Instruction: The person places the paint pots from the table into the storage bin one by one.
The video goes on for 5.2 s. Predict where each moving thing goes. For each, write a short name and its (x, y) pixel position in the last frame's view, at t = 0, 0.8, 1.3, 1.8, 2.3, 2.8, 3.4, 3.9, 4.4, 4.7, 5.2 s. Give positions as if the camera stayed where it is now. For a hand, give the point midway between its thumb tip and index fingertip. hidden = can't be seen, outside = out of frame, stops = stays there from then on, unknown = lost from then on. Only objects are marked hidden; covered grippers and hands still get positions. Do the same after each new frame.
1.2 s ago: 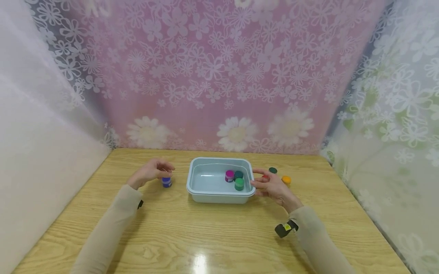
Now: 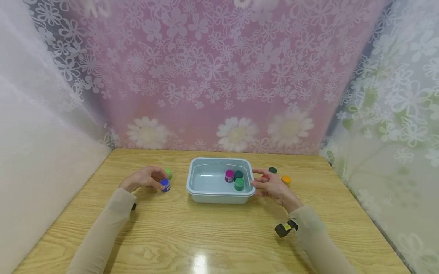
blue paint pot: (165, 185) (169, 182) (178, 167) (187, 163) (199, 164) (214, 169) (223, 177) (224, 179) (224, 182) (226, 184) (230, 184)
left hand: (171, 183) (177, 182) (187, 166) (197, 162) (208, 164) (222, 169) (230, 176) (233, 179) stops

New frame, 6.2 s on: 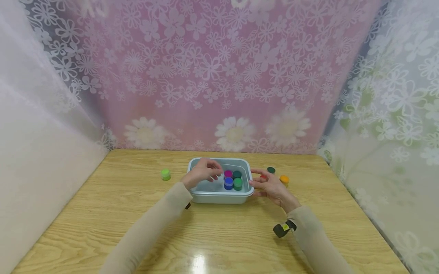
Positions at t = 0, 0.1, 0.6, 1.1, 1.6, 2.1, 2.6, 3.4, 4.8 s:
lime green paint pot: (165, 174) (165, 174) (165, 174) (165, 174) (165, 174) (165, 174) (166, 174) (169, 171) (198, 160)
left hand: (227, 171) (225, 169) (212, 161) (192, 157) (177, 160) (171, 165) (173, 172) (176, 169) (206, 159)

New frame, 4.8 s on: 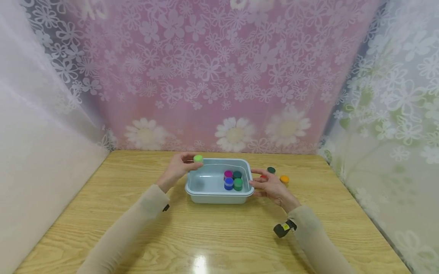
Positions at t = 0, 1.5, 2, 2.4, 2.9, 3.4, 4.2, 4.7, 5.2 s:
lime green paint pot: (198, 161) (216, 175) (216, 178) (218, 176) stops
left hand: (206, 159) (223, 175) (222, 176) (222, 175) (221, 172) (223, 166) (208, 163) (197, 170) (196, 172)
right hand: (255, 176) (254, 176) (254, 176) (254, 176) (254, 175) (255, 176) (259, 175) (270, 168) (283, 171)

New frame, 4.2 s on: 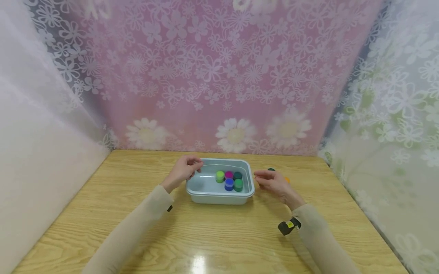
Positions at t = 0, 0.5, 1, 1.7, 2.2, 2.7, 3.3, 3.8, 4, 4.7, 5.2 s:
ochre yellow paint pot: hidden (280, 190) (280, 190) (279, 191) (277, 193) (277, 194) (272, 187) (259, 178) (253, 175) (232, 174) (223, 174)
left hand: (209, 164) (198, 171) stops
right hand: (260, 175) (271, 169) (284, 172) (285, 183) (283, 187) (279, 192) (273, 186) (261, 177) (253, 174) (234, 174) (225, 173)

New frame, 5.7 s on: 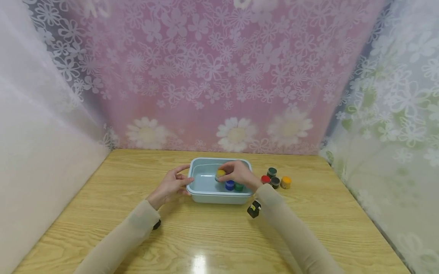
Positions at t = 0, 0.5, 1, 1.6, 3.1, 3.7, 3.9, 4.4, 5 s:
right hand: (223, 174) (222, 178) (224, 181) (224, 182) (266, 168) (287, 171) (290, 172) (291, 177) (288, 180)

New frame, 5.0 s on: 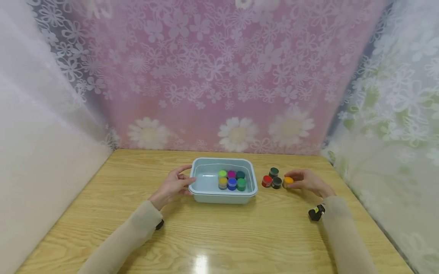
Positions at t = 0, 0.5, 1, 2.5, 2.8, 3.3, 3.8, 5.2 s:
orange paint pot: (288, 183) (289, 177) (282, 174) (245, 169) (236, 169) (226, 165) (211, 163) (214, 172)
right hand: (290, 180) (291, 175) (284, 173) (247, 168) (238, 168) (227, 163) (213, 161) (216, 171)

